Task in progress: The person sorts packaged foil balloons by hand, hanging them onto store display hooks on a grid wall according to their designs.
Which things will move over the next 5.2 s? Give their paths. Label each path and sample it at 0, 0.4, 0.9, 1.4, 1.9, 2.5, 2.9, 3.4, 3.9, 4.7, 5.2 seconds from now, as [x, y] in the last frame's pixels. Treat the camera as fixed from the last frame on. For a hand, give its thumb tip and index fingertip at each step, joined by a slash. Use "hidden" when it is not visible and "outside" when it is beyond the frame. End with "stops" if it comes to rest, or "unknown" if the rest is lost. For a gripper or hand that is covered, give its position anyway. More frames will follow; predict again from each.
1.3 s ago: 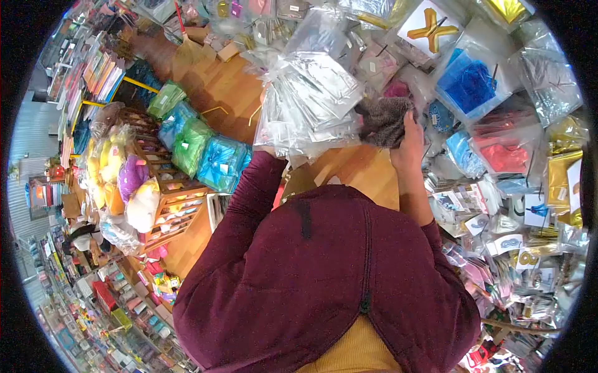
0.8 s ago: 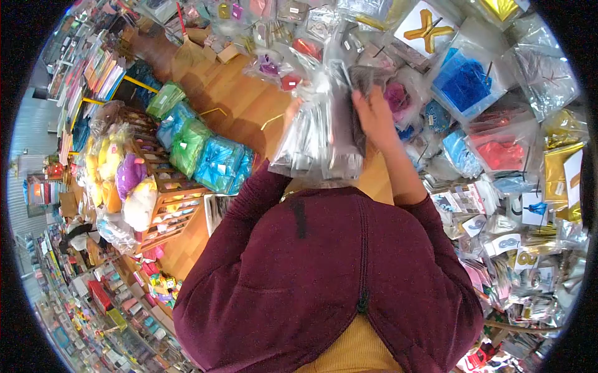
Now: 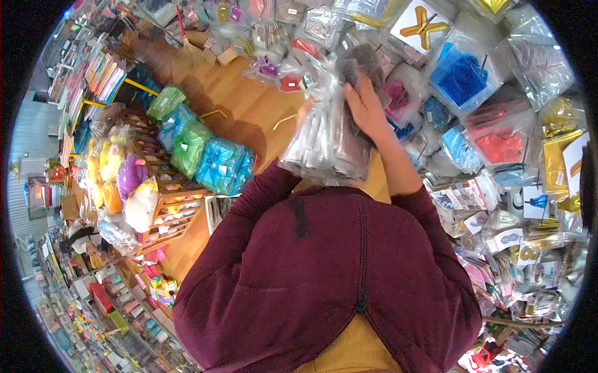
bundle of silver foil balloon packets: [325, 129] [294, 106] [300, 101] [319, 117] [301, 111] [309, 111] [298, 91] [305, 90] [310, 97] [258, 59] [264, 76]
gray cleaning cloth: [361, 71] [329, 117] [352, 123] [380, 84] [336, 111] [333, 81] [339, 130] [342, 114] [335, 54] [290, 79] [317, 56]
left hand: [307, 97]/[332, 98] [274, 83]/[295, 79] [272, 81]/[301, 70] [291, 87]/[313, 84] [291, 81]/[308, 83] [294, 73]/[324, 69] [266, 66]/[301, 55] [275, 70]/[302, 59] [287, 62]/[308, 62] [237, 47]/[254, 40] [248, 56]/[262, 52]
right hand: [341, 95]/[345, 77] [338, 143]/[339, 121] [366, 138]/[358, 127] [375, 92]/[372, 103] [348, 132]/[345, 112] [326, 124]/[322, 92] [353, 143]/[343, 127] [345, 149]/[343, 122] [333, 80]/[335, 64] [297, 96]/[299, 86] [330, 42]/[324, 42]

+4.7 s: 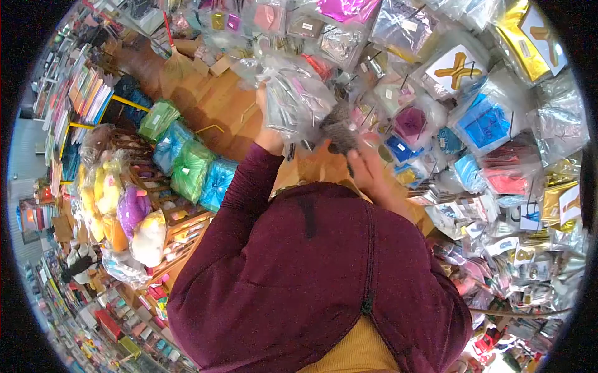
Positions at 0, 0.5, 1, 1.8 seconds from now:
bundle of silver foil balloon packets: [293, 96] [296, 112] [307, 117] [288, 130]
gray cleaning cloth: [339, 129] [367, 103] [383, 92] [325, 101]
left hand: [268, 78]/[288, 72] [276, 87]/[293, 83] [284, 90]/[299, 86] [264, 101]/[289, 97]
right hand: [351, 152]/[347, 136] [384, 92]/[372, 86] [414, 79]/[398, 72] [323, 119]/[324, 100]

